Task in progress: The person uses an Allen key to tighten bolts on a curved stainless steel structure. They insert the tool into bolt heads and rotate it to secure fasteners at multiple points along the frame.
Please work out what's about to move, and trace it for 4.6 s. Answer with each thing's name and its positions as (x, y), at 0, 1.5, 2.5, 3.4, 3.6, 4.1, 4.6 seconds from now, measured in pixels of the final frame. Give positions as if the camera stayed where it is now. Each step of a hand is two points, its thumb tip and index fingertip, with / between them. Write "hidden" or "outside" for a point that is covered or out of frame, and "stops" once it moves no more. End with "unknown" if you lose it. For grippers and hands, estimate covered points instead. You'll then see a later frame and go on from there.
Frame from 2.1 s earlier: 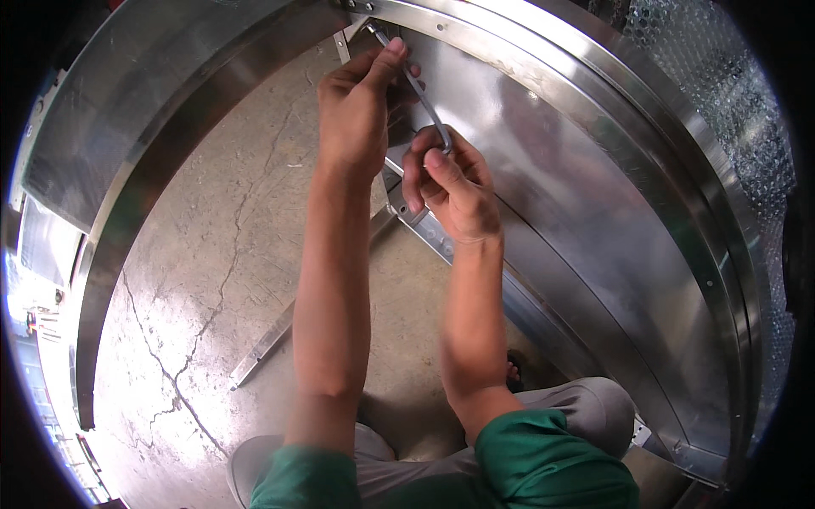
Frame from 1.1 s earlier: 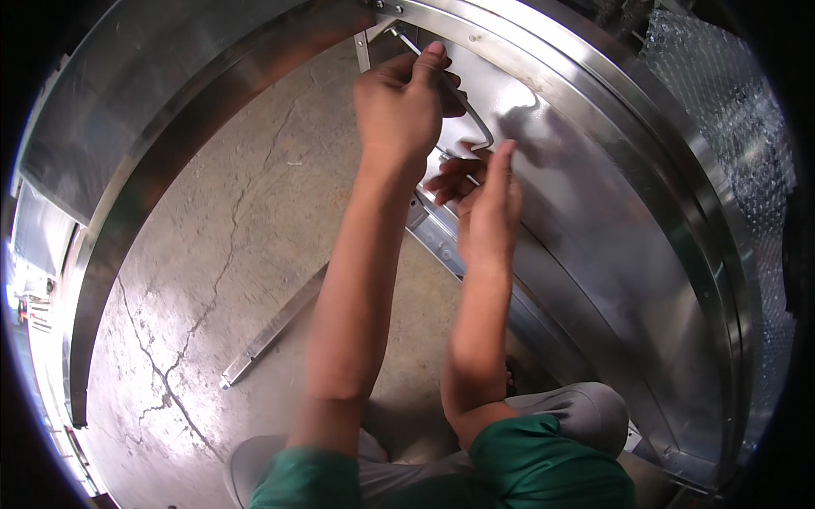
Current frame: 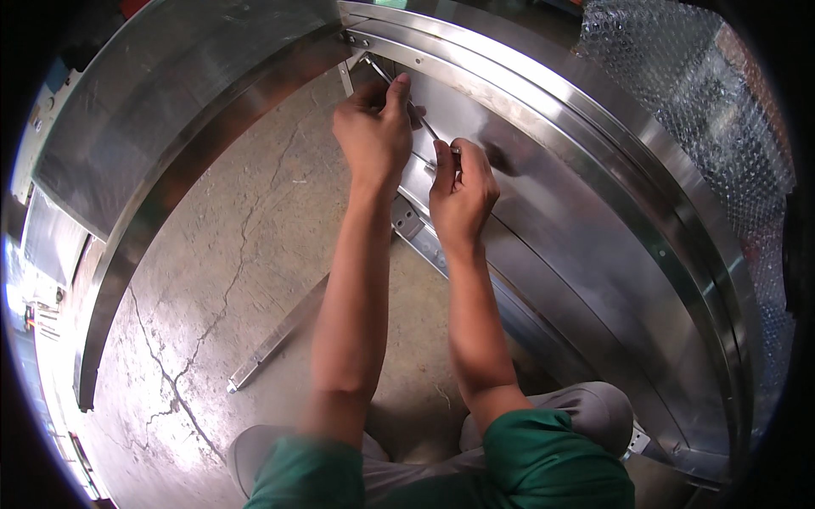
left hand: (405, 77)/(409, 92) (399, 72)/(402, 88) (398, 73)/(409, 80) (387, 80)/(407, 81) (396, 73)/(405, 81) (399, 81)/(426, 89) (386, 77)/(411, 81)
right hand: (444, 141)/(453, 148) (446, 145)/(447, 128) (451, 138)/(419, 142) (415, 157)/(420, 152) (428, 162)/(430, 144) (440, 145)/(420, 166) (432, 133)/(416, 155)

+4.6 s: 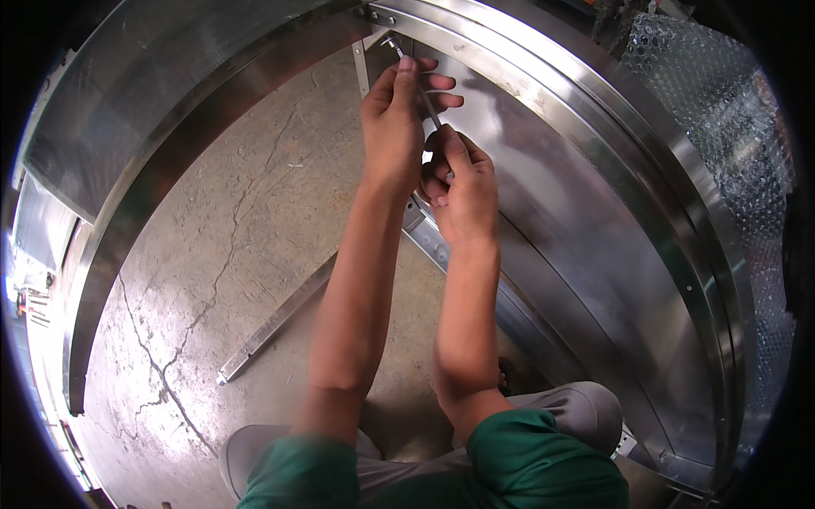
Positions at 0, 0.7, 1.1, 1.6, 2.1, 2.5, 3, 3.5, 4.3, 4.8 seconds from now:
L-shaped silver Allen key: (428, 106) (433, 111) (436, 110) (445, 108) (437, 122) (451, 106) (450, 109) (447, 112) (551, 206) (514, 211)
left hand: (407, 61)/(431, 68) (409, 54)/(428, 69) (408, 58)/(429, 67) (398, 56)/(430, 53) (435, 38)/(432, 58) (441, 56)/(442, 65) (428, 46)/(436, 69) (418, 60)/(430, 68) (418, 93)/(431, 119) (442, 148)/(417, 158)
right hand: (451, 127)/(432, 150) (475, 146)/(430, 176) (462, 142)/(464, 148) (454, 157)/(427, 172) (466, 163)/(468, 142) (473, 146)/(475, 129) (459, 147)/(448, 157) (496, 152)/(442, 160) (540, 194)/(550, 181) (537, 188)/(540, 176)

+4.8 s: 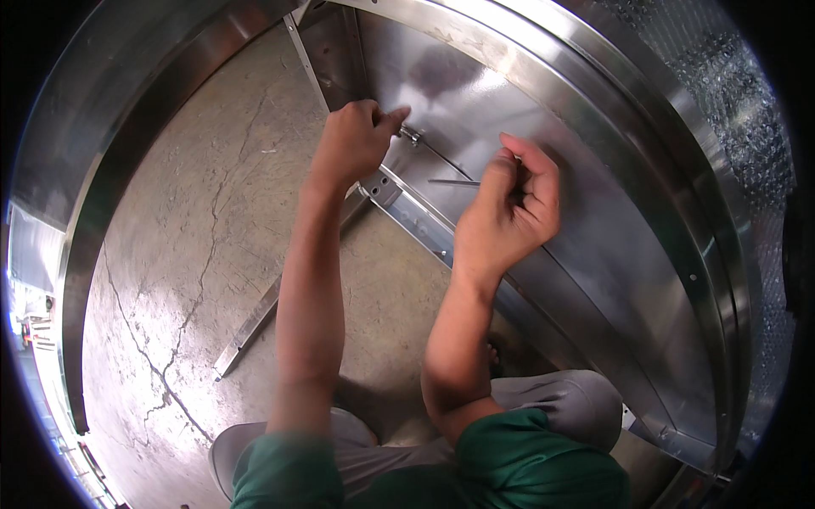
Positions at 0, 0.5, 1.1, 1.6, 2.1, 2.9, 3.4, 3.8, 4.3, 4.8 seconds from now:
L-shaped silver Allen key: (469, 182) (456, 188) (417, 228) (362, 294) (385, 314) stops
left hand: (405, 118)/(380, 131) (394, 122)/(387, 121) (365, 95)/(380, 102) (404, 120)/(389, 110) (404, 128)/(393, 113) (399, 140)/(397, 129) (403, 132)/(391, 123) (349, 186)/(367, 180) (365, 223)/(371, 210) (357, 219)/(381, 211)
right hand: (507, 153)/(509, 139) (493, 151)/(493, 138) (421, 179)/(413, 170) (369, 271)/(369, 278) (363, 268)/(372, 261) (415, 163)/(420, 158) (414, 170)/(427, 168) (355, 207)/(361, 198) (418, 221)/(430, 220) (424, 232)/(433, 228)

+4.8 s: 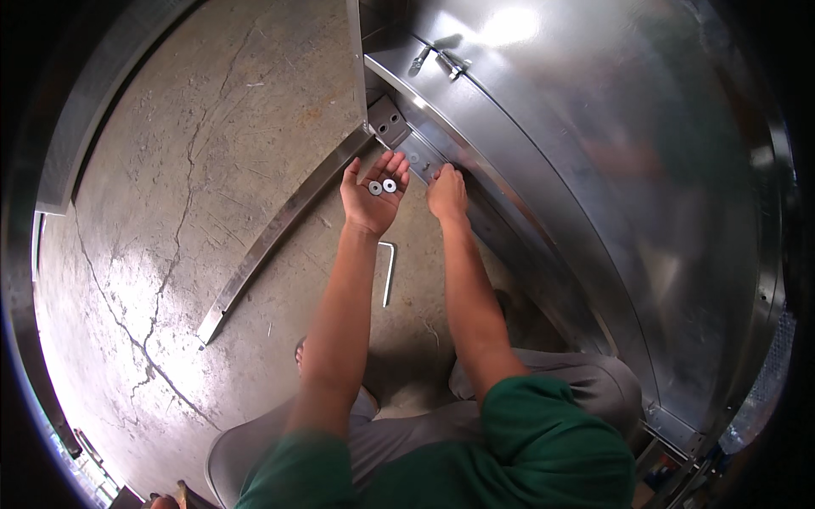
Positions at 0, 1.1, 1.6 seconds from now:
flat metal washer: (433, 173) (375, 174) hidden
left hand: (361, 161)/(389, 153) (347, 163)/(381, 156) (379, 154)/(382, 167)
right hand: (431, 179)/(441, 175) (417, 157)/(422, 153) (422, 146)/(428, 147)

